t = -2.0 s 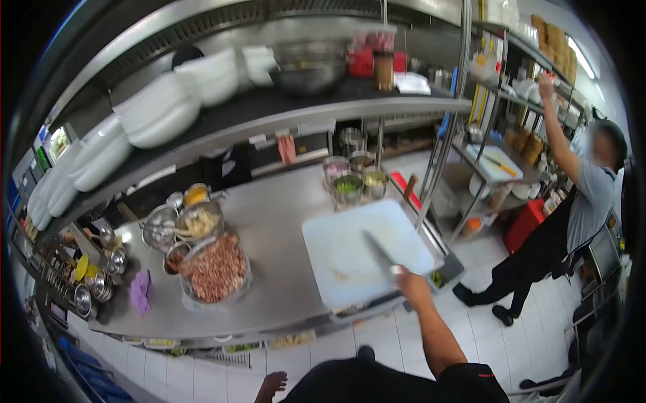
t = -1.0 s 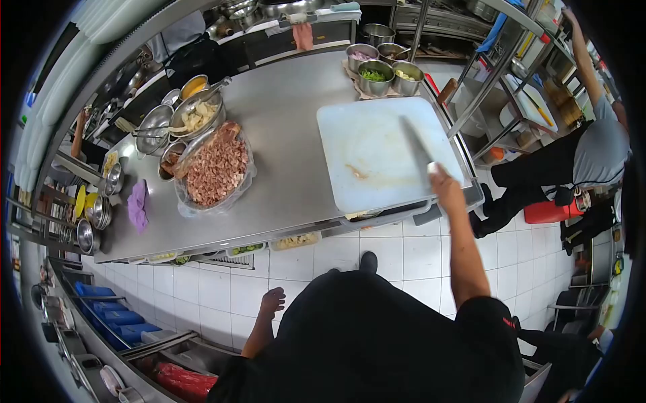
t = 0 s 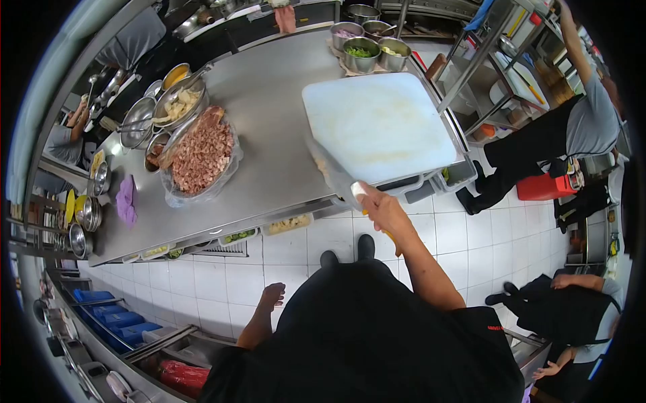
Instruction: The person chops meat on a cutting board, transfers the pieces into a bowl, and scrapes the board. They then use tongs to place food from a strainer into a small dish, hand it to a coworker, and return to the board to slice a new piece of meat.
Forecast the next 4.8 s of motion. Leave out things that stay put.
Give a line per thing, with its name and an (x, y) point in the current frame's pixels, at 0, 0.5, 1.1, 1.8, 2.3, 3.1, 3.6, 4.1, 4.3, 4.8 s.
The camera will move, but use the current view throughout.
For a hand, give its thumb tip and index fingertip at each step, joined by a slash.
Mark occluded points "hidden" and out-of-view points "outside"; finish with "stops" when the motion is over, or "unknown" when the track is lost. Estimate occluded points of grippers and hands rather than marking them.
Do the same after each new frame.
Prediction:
chef's knife with orange handle: (348, 185) (475, 200) (460, 188) (496, 157) (393, 99) (394, 107) stops
plastic-lined metal bowl of diced meat: (201, 159) (201, 159) (201, 159) (201, 159) (201, 159) (239, 137) (250, 133) stops
small white square dish: hidden hidden hidden hidden hidden hidden hidden hidden (110, 130) (175, 175)
left hand: (283, 286)/(284, 285) (305, 263)/(304, 259) (345, 264)/(339, 257) (380, 237)/(376, 232) (302, 167)/(292, 166) (210, 165)/(202, 158) (228, 167)/(212, 163) (173, 236)/(179, 225) (163, 259)/(169, 251) (148, 239)/(152, 232)
right hand: (362, 197)/(365, 184) (486, 212)/(482, 205) (469, 201)/(466, 189) (516, 181)/(511, 162) (427, 113)/(415, 94) unknown

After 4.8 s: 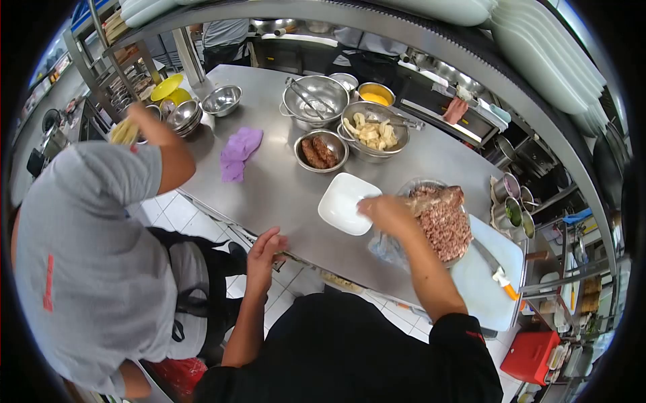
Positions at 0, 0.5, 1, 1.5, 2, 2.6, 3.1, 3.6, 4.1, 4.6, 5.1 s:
metal tongs: (402, 122) (384, 121) (410, 135) (410, 145) (409, 169) (385, 137) (389, 182) (396, 137) (394, 138) (381, 195) (401, 125)
pale yellow food pieces: (371, 133) (371, 133) (371, 133) (379, 133) (379, 133) (371, 132) (360, 178) (355, 200) stops
left hand: (275, 237)/(278, 230) (294, 236)/(295, 230) (337, 227)/(335, 224) (348, 225)/(347, 226) (323, 221)/(336, 227) (312, 218)/(331, 222) stops
right hand: (364, 211)/(365, 206) (403, 127)/(400, 112) (437, 147)/(435, 132) (440, 153)/(434, 139) (429, 172)/(418, 156) (404, 144)/(399, 136) (413, 187)/(404, 174) (421, 147)/(418, 139) (414, 147)/(409, 138) (410, 201)/(400, 186) (420, 135)/(423, 126)

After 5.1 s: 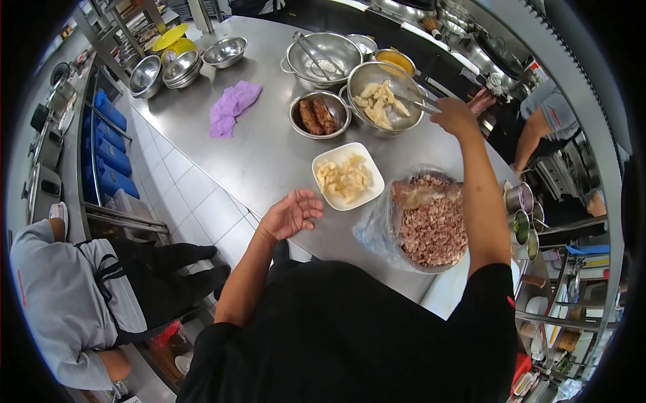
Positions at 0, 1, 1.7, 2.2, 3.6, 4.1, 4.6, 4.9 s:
metal tongs: (418, 102) (419, 150) (409, 119) (384, 179) (392, 103) (385, 166) (404, 100) (399, 107)
left hand: (291, 189)/(313, 195) (291, 191)/(313, 194) (311, 184)/(307, 175) (324, 173)/(324, 161) (329, 190)/(330, 177) (326, 182)/(325, 161) (326, 189)/(325, 168) (312, 186)/(309, 164)
right hand: (436, 117)/(441, 107) (427, 167)/(426, 142) (425, 136)/(423, 120) (411, 194)/(407, 170) (413, 111)/(407, 100) (412, 177)/(405, 157) (421, 113)/(426, 106) (416, 120)/(416, 111)

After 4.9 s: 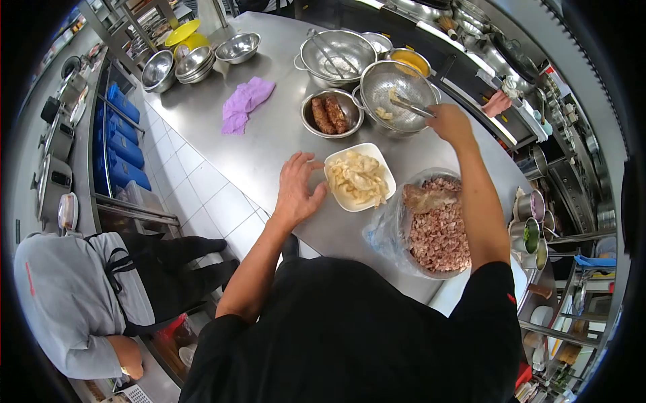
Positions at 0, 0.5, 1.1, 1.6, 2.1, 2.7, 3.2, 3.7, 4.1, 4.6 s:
metal tongs: (413, 108) (381, 195) (411, 122) (386, 194) (406, 196) (409, 189) (411, 188) (364, 175) (385, 144) (397, 160)
left hand: (322, 186)/(320, 164) (337, 198)/(336, 180) (333, 199)/(326, 179) (340, 194)/(335, 173) (345, 203)/(335, 175) (340, 195)/(332, 172) (336, 201)/(327, 177) (336, 200)/(326, 179) (341, 204)/(331, 184) (339, 196)/(332, 182)
right hand: (430, 122)/(430, 113) (410, 212)/(405, 188) (431, 137)/(428, 121) (411, 212)/(407, 191) (434, 207)/(427, 191) (438, 202)/(432, 187) (438, 197)/(433, 185) (394, 182)/(390, 168) (410, 154)/(409, 138) (420, 170)/(419, 155)

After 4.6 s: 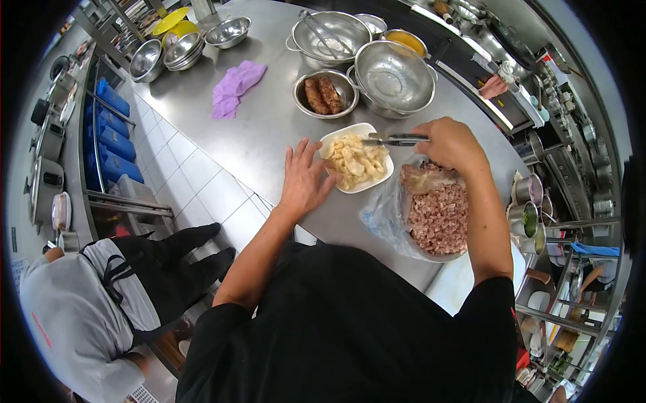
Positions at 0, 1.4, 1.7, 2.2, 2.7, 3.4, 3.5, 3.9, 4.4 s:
small white square dish: (356, 158) (356, 158) (356, 158) (355, 158) (310, 174) (136, 334) (192, 378) outside outside
metal tongs: (395, 139) (421, 99) (398, 88) (402, 95) stops
pale yellow food pieces: (356, 159) (356, 159) (356, 159) (353, 160) (310, 173) (170, 306) (211, 334) (201, 392) (182, 379)
left hand: (334, 178)/(328, 163) (313, 167)/(310, 155) (294, 179)/(290, 168) (281, 207)/(280, 200) (245, 239)/(246, 233) (228, 340)/(231, 336) (264, 357)/(263, 352) outside outside
right hand: (419, 149)/(417, 134) (438, 117)/(442, 103) (415, 101)/(418, 90) (368, 123)/(365, 116) (331, 143)/(328, 142) (166, 267)/(157, 266) (198, 309)/(184, 309) (183, 385)/(175, 383) (176, 377)/(167, 369)

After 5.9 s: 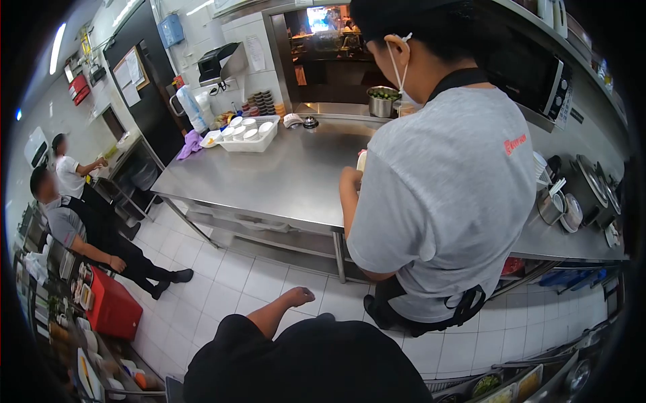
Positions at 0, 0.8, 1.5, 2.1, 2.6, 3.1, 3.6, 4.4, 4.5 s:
left hand: (314, 299)/(311, 299) (309, 281)/(306, 281) (322, 373)/(326, 372) outside outside outside unknown
right hand: (382, 321)/(376, 323) (322, 352)/(322, 355) outside outside outside stops

